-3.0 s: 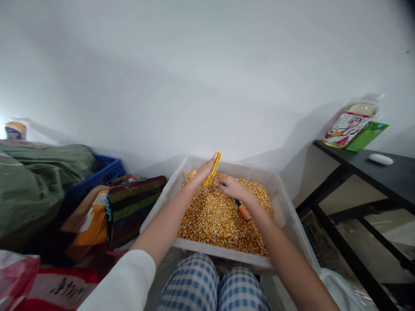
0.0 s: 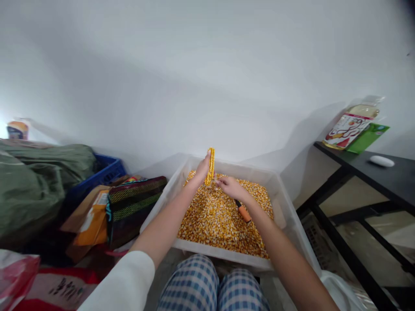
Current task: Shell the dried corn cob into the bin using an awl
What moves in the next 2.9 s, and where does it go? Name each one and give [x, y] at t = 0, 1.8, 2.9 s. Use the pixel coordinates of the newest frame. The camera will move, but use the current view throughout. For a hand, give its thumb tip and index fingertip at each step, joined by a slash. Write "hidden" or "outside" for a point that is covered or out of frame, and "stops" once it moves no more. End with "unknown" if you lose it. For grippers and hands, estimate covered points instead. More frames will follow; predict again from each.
dried yellow corn cob: [210, 167] [217, 173] [215, 168]
awl with orange and black handle: [238, 203] [237, 206] [228, 182]
left hand: [210, 153]/[216, 164] [219, 160]/[220, 166] [208, 155]/[218, 164]
right hand: [216, 183]/[216, 189] [215, 189]/[216, 196] [217, 172]/[218, 180]

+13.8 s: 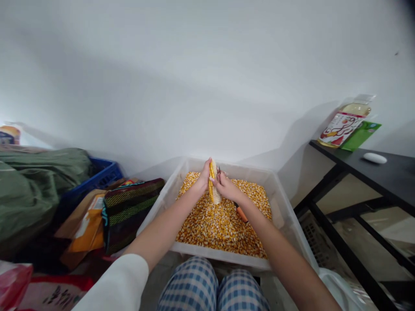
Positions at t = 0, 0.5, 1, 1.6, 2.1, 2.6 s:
right hand: [212, 180]/[213, 176] [217, 174]/[218, 178] [220, 171]/[216, 178] [217, 178]/[217, 180] [217, 178]/[217, 180] [217, 180]/[217, 186]

